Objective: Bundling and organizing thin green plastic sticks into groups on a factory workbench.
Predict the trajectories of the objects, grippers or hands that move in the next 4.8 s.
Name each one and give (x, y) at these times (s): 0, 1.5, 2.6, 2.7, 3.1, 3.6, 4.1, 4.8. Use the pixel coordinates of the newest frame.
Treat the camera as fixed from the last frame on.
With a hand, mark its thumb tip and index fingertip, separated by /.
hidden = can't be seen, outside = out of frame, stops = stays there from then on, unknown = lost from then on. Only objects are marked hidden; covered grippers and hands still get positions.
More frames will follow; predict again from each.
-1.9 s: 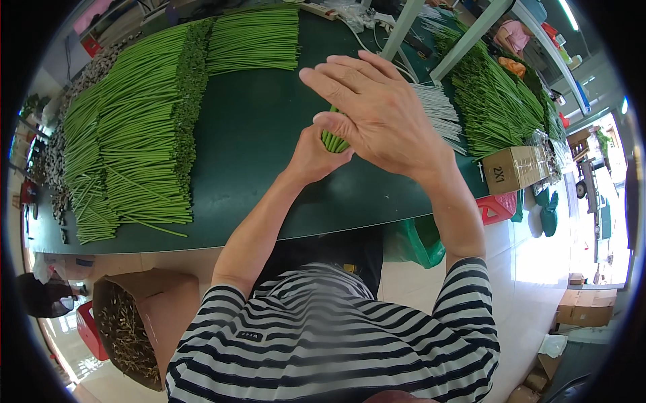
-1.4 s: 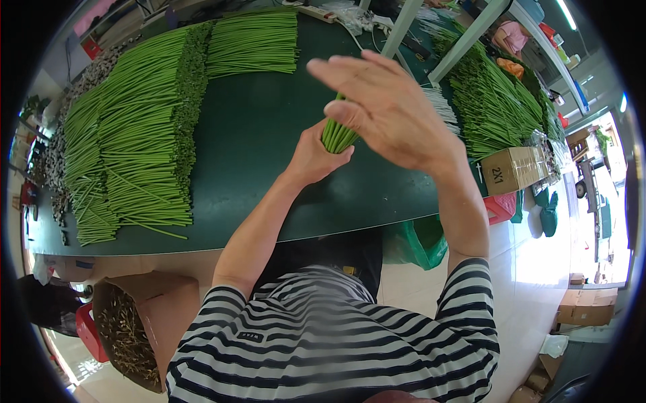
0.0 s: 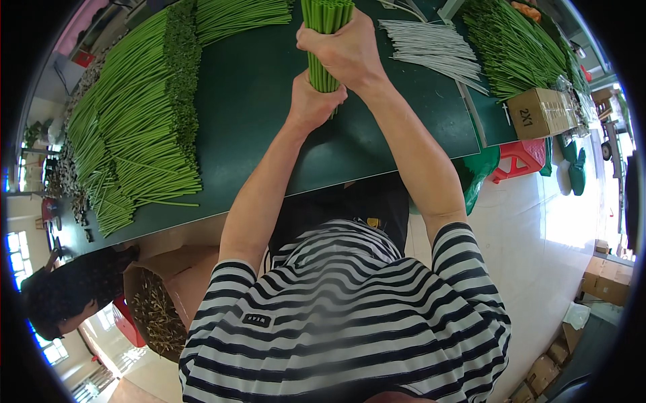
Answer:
bundle of green plastic sticks: (325, 55) (272, 56) (285, 73) (291, 74) (286, 59) (274, 15) outside outside
left hand: (349, 86)/(338, 77) (305, 63)/(304, 65) (317, 67)/(323, 70) (323, 67)/(333, 65) (339, 59)/(334, 51) (337, 74)/(338, 72) (343, 81)/(345, 82) (341, 80)/(344, 82)
right hand: (300, 26)/(309, 17) (372, 57)/(352, 58) (324, 39)/(326, 37) (286, 71)/(303, 42) (285, 73)/(278, 54) (271, 23)/(265, 9) outside (221, 11)/outside

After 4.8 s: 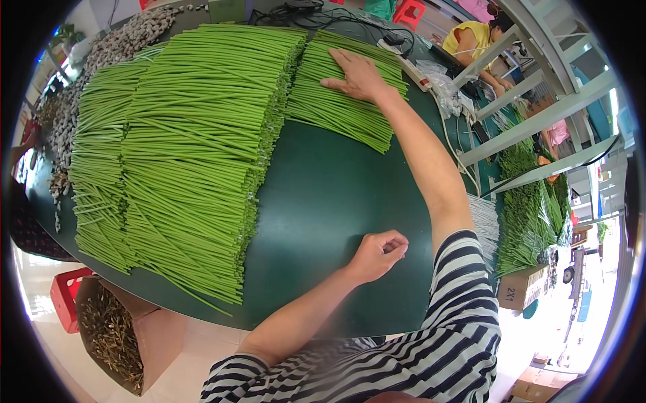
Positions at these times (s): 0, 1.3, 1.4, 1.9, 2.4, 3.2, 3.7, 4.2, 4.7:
left hand: (405, 247)/(405, 247) (390, 234)/(394, 232) (386, 232)/(390, 230) (375, 220)/(379, 217) (369, 220)/(371, 216) (371, 218)/(370, 215) (374, 220)/(373, 220) stops
right hand: (323, 83)/(332, 47) (458, 324)/(446, 321) (436, 340)/(425, 338) (438, 313)/(439, 310) (401, 296)/(401, 300) (398, 297)/(397, 301) (395, 296)/(393, 301) (400, 294)/(398, 298) (403, 297)/(400, 301)

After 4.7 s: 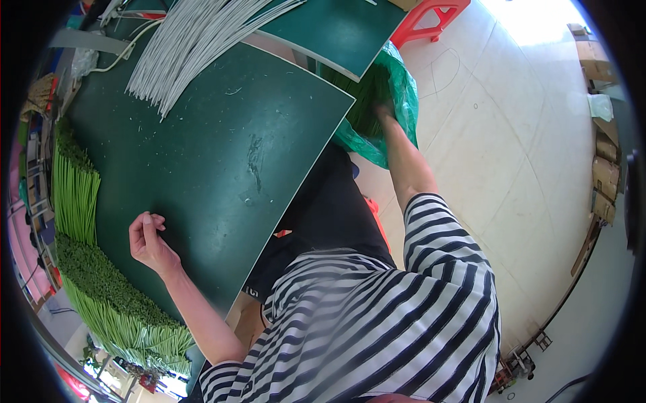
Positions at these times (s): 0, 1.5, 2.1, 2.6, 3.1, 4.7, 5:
bundle of green plastic sticks: (373, 101) (441, 106) (153, 220) (146, 209) (120, 229) (166, 208) (172, 202)
left hand: (145, 215)/(147, 212) (149, 210)/(150, 204) (219, 288)/(78, 169) (153, 221)/(112, 198) (126, 231)/(104, 221) (180, 220)/(153, 197) (176, 208)/(165, 192)
right hand: (368, 100)/(374, 104) (417, 105)/(424, 100) (162, 220)/(135, 184) (164, 203)/(137, 175) (147, 223)/(109, 195) (187, 183)/(172, 179) (184, 177)/(168, 179)

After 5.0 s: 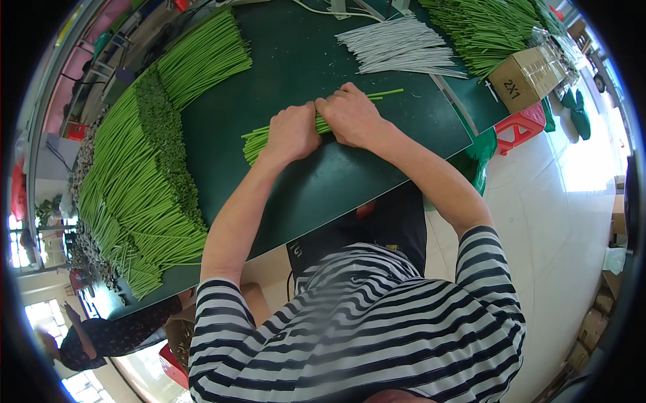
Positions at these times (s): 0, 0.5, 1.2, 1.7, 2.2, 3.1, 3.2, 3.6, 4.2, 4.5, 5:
bundle of green plastic sticks: (311, 127) (307, 131) (298, 132) (300, 135) (300, 142) (300, 140) (300, 140) (298, 140) (293, 137) (289, 132) (301, 134)
left hand: (310, 133)/(309, 117) (311, 142)/(309, 115) (307, 144)/(307, 118) (308, 149)/(307, 120) (307, 147)/(309, 123) (311, 149)/(315, 117) (311, 149)/(315, 117) (311, 150)/(316, 118) (306, 146)/(307, 121) (303, 140)/(303, 119) (319, 144)/(312, 109)
right hand: (339, 118)/(327, 109) (328, 128)/(319, 112) (367, 80)/(357, 79) (369, 84)/(365, 77) (372, 98)/(365, 86) (357, 103)/(355, 98) (352, 107)/(349, 101) (361, 101)/(361, 98) (370, 99)/(369, 93) (336, 135)/(340, 104) (304, 103)/(319, 85)

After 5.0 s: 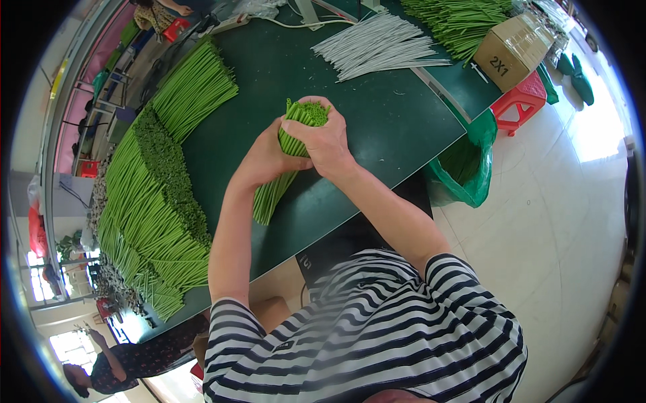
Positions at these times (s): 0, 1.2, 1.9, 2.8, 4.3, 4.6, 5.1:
bundle of green plastic sticks: (288, 153) (274, 160) (266, 155) (265, 161) (274, 161) (274, 162) (270, 158)
thin white wire: hidden hidden (380, 66) (363, 94) (355, 107) (363, 105) (362, 120)
left hand: (308, 160)/(297, 127) (289, 160)/(284, 137) (280, 154)/(275, 133) (279, 162)/(278, 146) (285, 166)/(286, 147) (285, 166)/(287, 145) (284, 160)/(283, 142)
right hand: (284, 123)/(297, 103) (325, 84)/(314, 89) (360, 74)/(355, 70) (339, 121)/(331, 117) (326, 143)/(314, 127) (342, 132)/(335, 122) (335, 145)/(330, 139)

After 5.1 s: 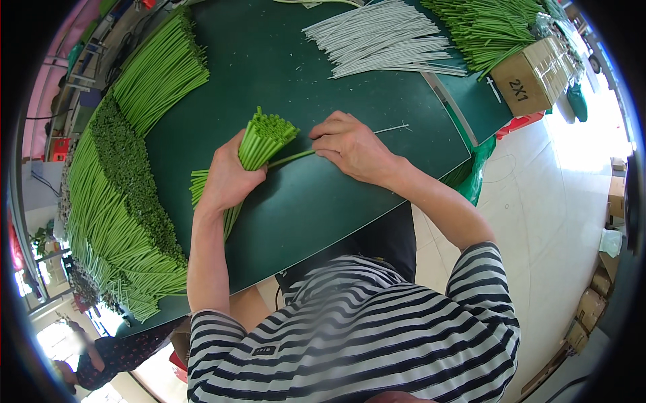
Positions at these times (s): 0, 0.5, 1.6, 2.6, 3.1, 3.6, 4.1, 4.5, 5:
thin white wire: hidden (398, 71) (369, 120) (359, 133) (360, 140) stops
thin white wire: hidden hidden hidden hidden hidden (399, 70) (371, 93) (362, 119) (361, 121)
right hand: (322, 153)/(317, 146) (358, 71)/(353, 68) (328, 130)/(320, 124) (323, 148)/(321, 143) (313, 154)/(312, 150) (362, 69)/(357, 62) (346, 105)/(338, 99) (330, 136)/(321, 129) (328, 136)/(321, 130)

